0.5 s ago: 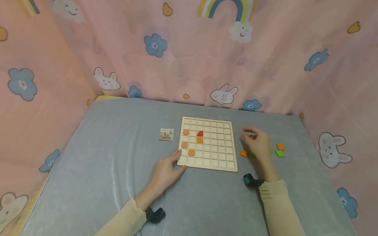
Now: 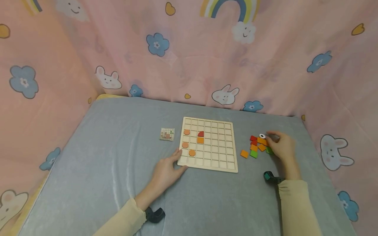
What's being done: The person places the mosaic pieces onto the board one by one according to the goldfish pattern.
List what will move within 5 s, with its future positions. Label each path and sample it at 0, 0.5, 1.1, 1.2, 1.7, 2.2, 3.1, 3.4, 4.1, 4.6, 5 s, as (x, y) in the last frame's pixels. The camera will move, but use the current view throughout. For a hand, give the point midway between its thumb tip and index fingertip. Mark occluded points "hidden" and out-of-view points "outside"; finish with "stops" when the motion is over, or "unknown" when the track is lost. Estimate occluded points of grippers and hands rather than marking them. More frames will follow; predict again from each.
white eye tile: (262, 136) (261, 136) (258, 133) (258, 134) (253, 132) (218, 135) (200, 147) stops
right hand: (271, 134) (266, 136) (261, 133) (261, 133) (257, 131) (224, 136) (205, 148) (205, 148) (205, 146) (211, 143) (241, 138)

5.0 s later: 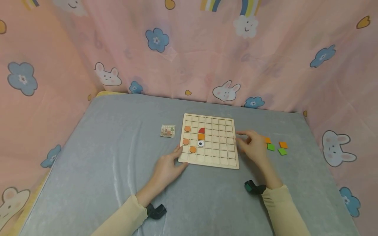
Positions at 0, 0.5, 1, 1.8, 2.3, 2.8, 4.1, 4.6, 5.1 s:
right hand: (242, 135) (290, 143) (289, 145) (257, 139) (260, 138) (260, 139) (258, 141) (254, 141) (255, 142)

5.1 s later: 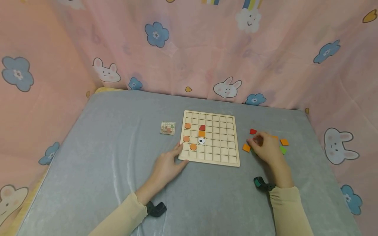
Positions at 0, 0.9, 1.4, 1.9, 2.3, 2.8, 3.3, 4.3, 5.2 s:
red quarter-circle tile: (249, 140) (248, 138) (249, 139) (248, 138) (247, 137) (248, 141) (251, 141) (245, 139) (241, 140)
right hand: (256, 140) (253, 139) (253, 139) (252, 138) (252, 138) (253, 140) (258, 139) (249, 139) (246, 141)

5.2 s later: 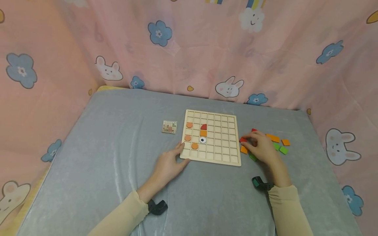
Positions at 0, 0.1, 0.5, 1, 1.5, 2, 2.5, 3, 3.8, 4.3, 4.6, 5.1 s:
red quarter-circle tile: (243, 140) (243, 140) (238, 135) (210, 145) (206, 147) (205, 147) stops
right hand: (247, 140) (247, 141) (241, 137) (213, 144) (209, 147) (208, 148) (208, 148) (207, 148) (207, 150) (207, 149) (209, 148) (206, 149)

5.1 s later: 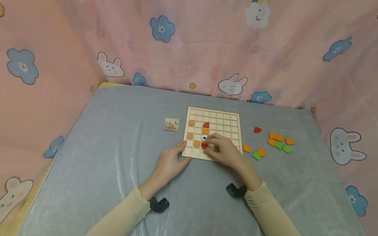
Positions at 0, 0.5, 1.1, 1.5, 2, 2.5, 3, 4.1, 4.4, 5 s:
right hand: (208, 147) (210, 145) (212, 145) (210, 146) (210, 145) (211, 145) (212, 145) (263, 147) (266, 155) (267, 154)

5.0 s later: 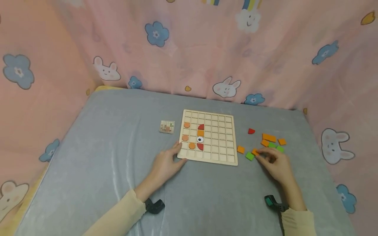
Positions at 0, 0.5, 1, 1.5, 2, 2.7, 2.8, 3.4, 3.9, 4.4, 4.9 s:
orange square tile: (255, 152) (249, 145) (219, 134) (208, 147) stops
right hand: (261, 154) (254, 146) (226, 137) (215, 148) (214, 149) (214, 151) (215, 151) (215, 147) (242, 142) (247, 151) (248, 149)

